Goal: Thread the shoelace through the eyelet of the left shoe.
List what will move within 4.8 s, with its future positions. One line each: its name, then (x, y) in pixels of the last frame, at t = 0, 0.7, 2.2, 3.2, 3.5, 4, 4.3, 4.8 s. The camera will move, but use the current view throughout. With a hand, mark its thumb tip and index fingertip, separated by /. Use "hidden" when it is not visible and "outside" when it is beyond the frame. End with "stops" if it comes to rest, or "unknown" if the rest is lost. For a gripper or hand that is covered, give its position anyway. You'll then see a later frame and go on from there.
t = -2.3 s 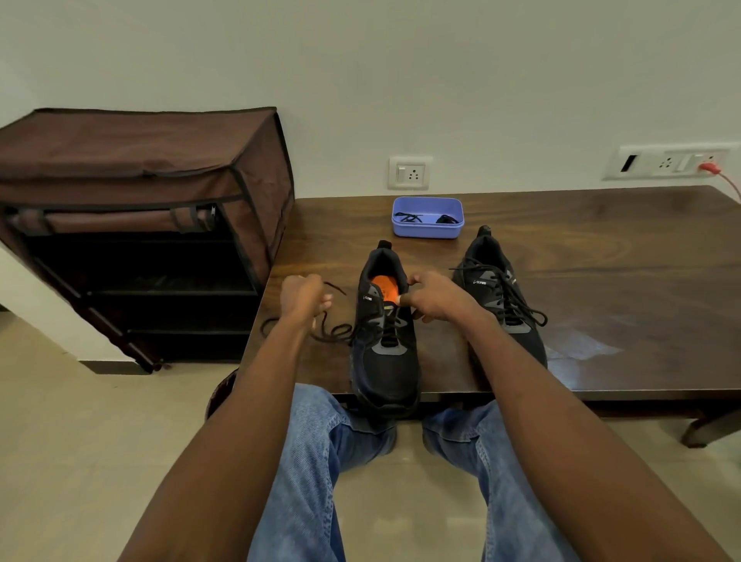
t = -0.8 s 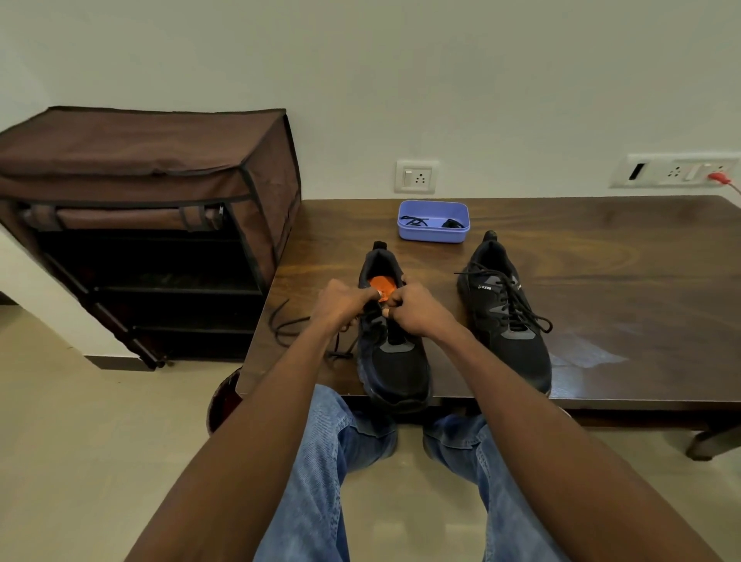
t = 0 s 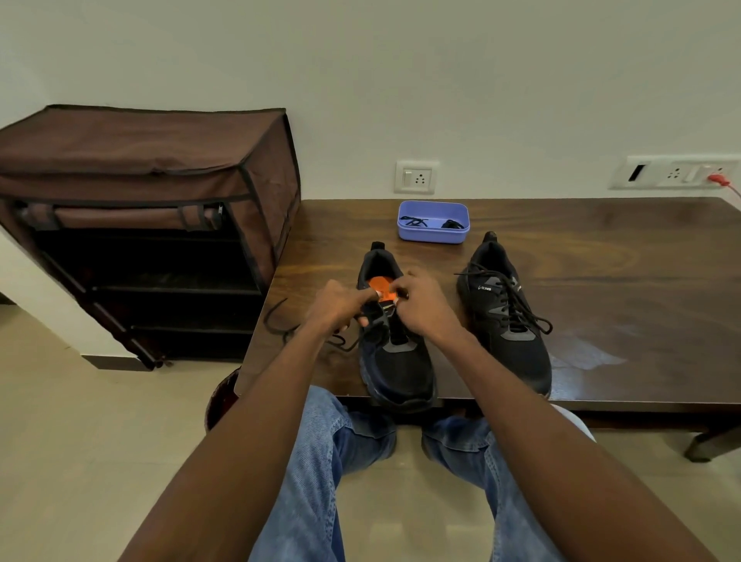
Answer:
black shoelace: (336, 340) (411, 302) (337, 342) (390, 313) (393, 307) (429, 348) stops
right hand: (398, 298)/(389, 288) (442, 288)/(440, 276) (407, 297)/(398, 303) (395, 302)/(391, 305) (405, 292)/(400, 292) (403, 298)/(412, 305) (391, 303)/(402, 298) (409, 302)/(398, 300)

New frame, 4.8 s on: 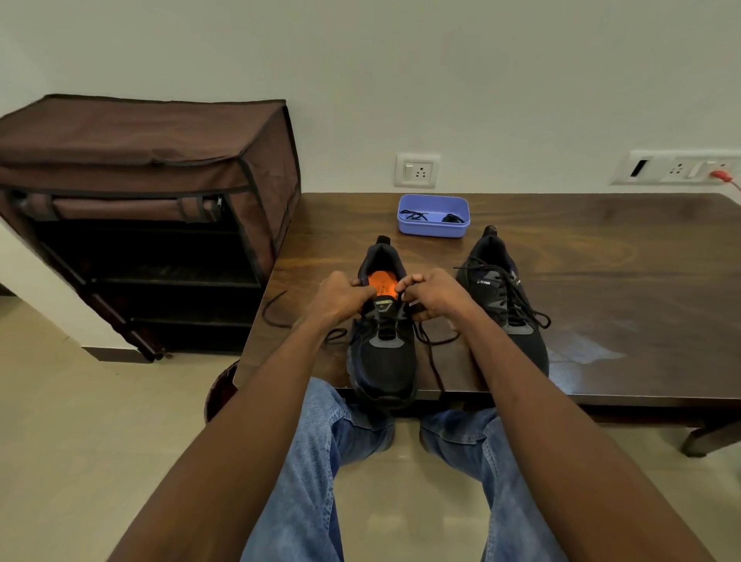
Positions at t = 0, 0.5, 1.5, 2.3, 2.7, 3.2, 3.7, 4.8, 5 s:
black shoelace: (427, 340) (427, 340) (389, 304) (415, 320) (393, 305) (419, 334) (414, 322) (414, 326) (424, 329)
right hand: (407, 295)/(396, 293) (404, 297)/(388, 304) (390, 295)/(382, 281) (422, 280)/(420, 265) (394, 291)/(385, 295) (398, 288)/(387, 275) (427, 270)/(412, 269) (413, 286)/(404, 284) (438, 297)/(447, 300)

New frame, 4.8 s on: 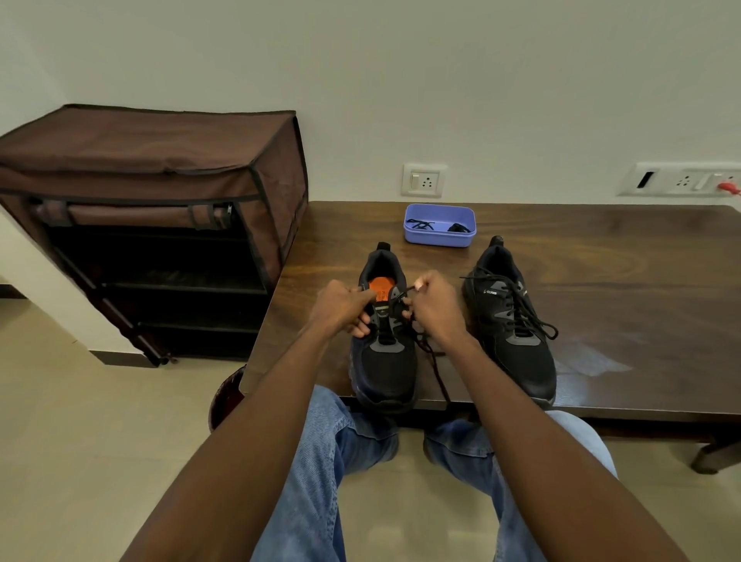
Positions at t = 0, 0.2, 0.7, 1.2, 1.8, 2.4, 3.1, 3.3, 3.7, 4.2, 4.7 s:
black shoelace: (421, 336) (431, 339) (433, 362) (439, 352) (439, 346) (437, 348) (436, 354) (436, 353) (432, 347) (434, 348) (352, 332)
left hand: (371, 297)/(369, 312) (373, 297)/(369, 310) (372, 297)/(367, 289) (396, 310)/(398, 309) (364, 301)/(364, 297) (387, 301)/(388, 294) (392, 313)/(396, 311) (376, 292)/(381, 292) (336, 283)/(329, 259) (383, 301)/(388, 300) (352, 285)/(348, 282)
right hand: (420, 295)/(411, 294) (445, 306)/(454, 310) (404, 294)/(415, 284) (409, 302)/(397, 303) (413, 301)/(405, 303) (407, 299)/(401, 304) (402, 299)/(397, 296) (403, 299)/(397, 283) (406, 301)/(414, 282) (405, 300)/(407, 288) (405, 299)/(405, 288)

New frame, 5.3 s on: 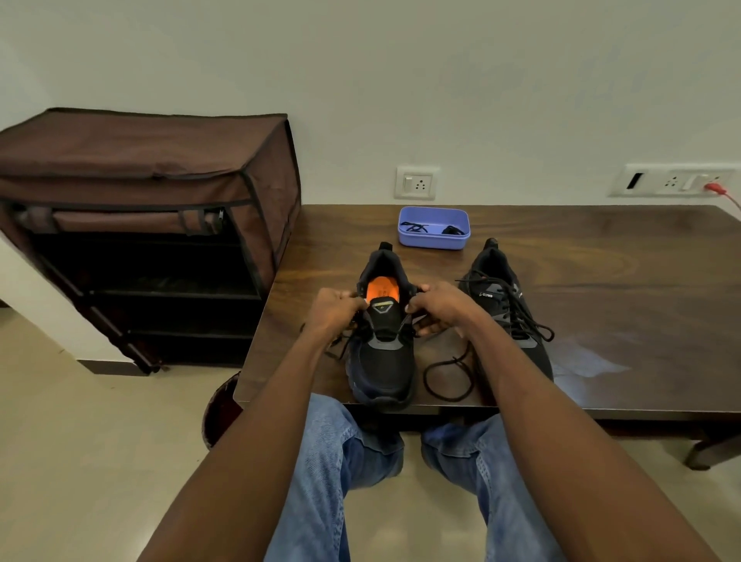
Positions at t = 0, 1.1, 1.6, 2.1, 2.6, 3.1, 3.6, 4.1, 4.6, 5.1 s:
black shoelace: (438, 365) (340, 324) (423, 337) (340, 319) (323, 325) (335, 321) (322, 321) (350, 327) (346, 332) (285, 336)
left hand: (366, 305)/(365, 308) (347, 305)/(337, 295) (398, 327)/(399, 329) (318, 285)/(315, 286) (391, 328)/(397, 322) (306, 282)/(312, 279) (393, 325)/(398, 320) (344, 295)/(349, 289) (346, 288)/(342, 292) (365, 306)/(356, 315)

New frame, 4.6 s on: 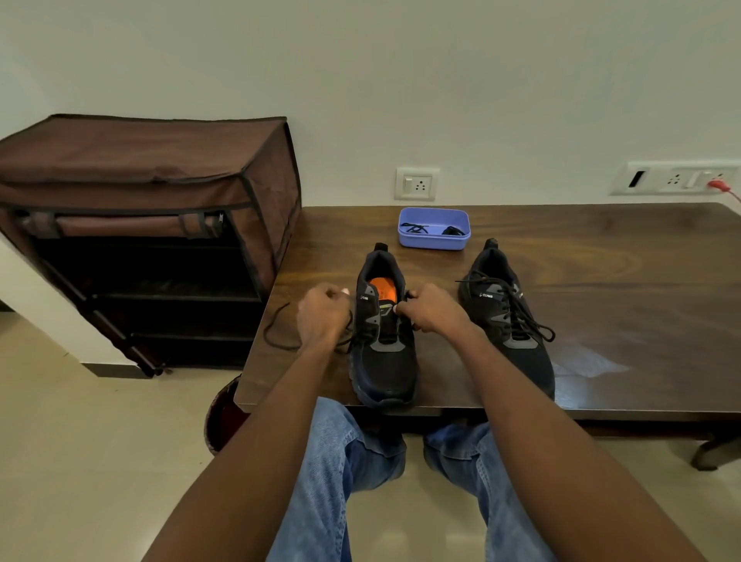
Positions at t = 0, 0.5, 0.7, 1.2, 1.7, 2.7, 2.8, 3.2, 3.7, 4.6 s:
black shoelace: (345, 334) (284, 338) (284, 338) (287, 343) (287, 344) (372, 333) (374, 333) (425, 323) (399, 321) (396, 320)
left hand: (345, 290)/(341, 294) (364, 307)/(355, 316) (377, 302)/(362, 321) (377, 303)/(363, 321) (372, 304)/(367, 321) stops
right hand: (396, 307)/(403, 314) (407, 309)/(404, 316) (393, 314)/(389, 291) (387, 318)/(383, 320) (398, 313)/(395, 294) (381, 330)/(376, 323) (383, 328)/(377, 326) (476, 301)/(488, 291) (408, 307)/(398, 308) (407, 314)/(396, 311)

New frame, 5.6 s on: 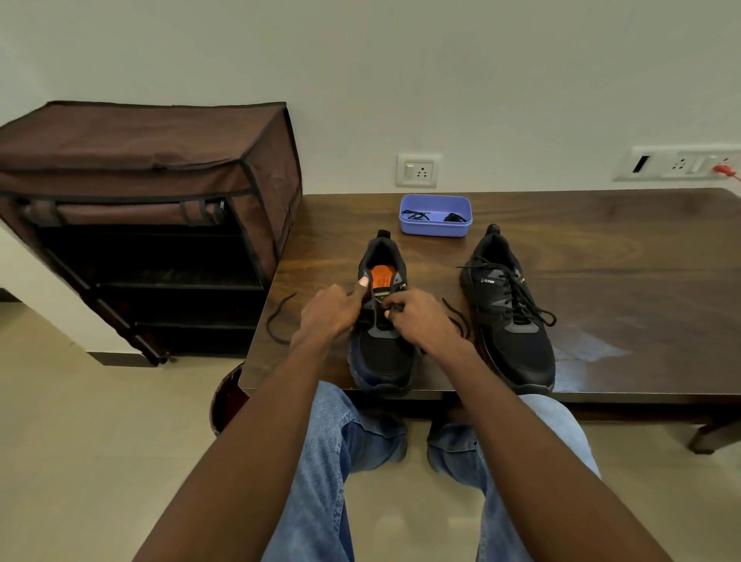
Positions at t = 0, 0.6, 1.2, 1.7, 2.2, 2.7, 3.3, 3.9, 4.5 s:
black shoelace: (384, 313) (388, 318) (384, 318) (453, 328) (388, 314) (412, 305) (388, 318) (387, 318) (427, 329)
left hand: (367, 277)/(356, 316) (369, 296)/(369, 315) (371, 298)/(370, 314) (375, 295)/(373, 313) stops
right hand: (390, 311)/(381, 305) (406, 310)/(387, 298) (387, 314)/(386, 320) (403, 297)/(401, 285) (399, 313)/(392, 303) (433, 304)/(422, 301) (395, 320)/(389, 319) (394, 319)/(385, 309) (440, 289)/(437, 267)

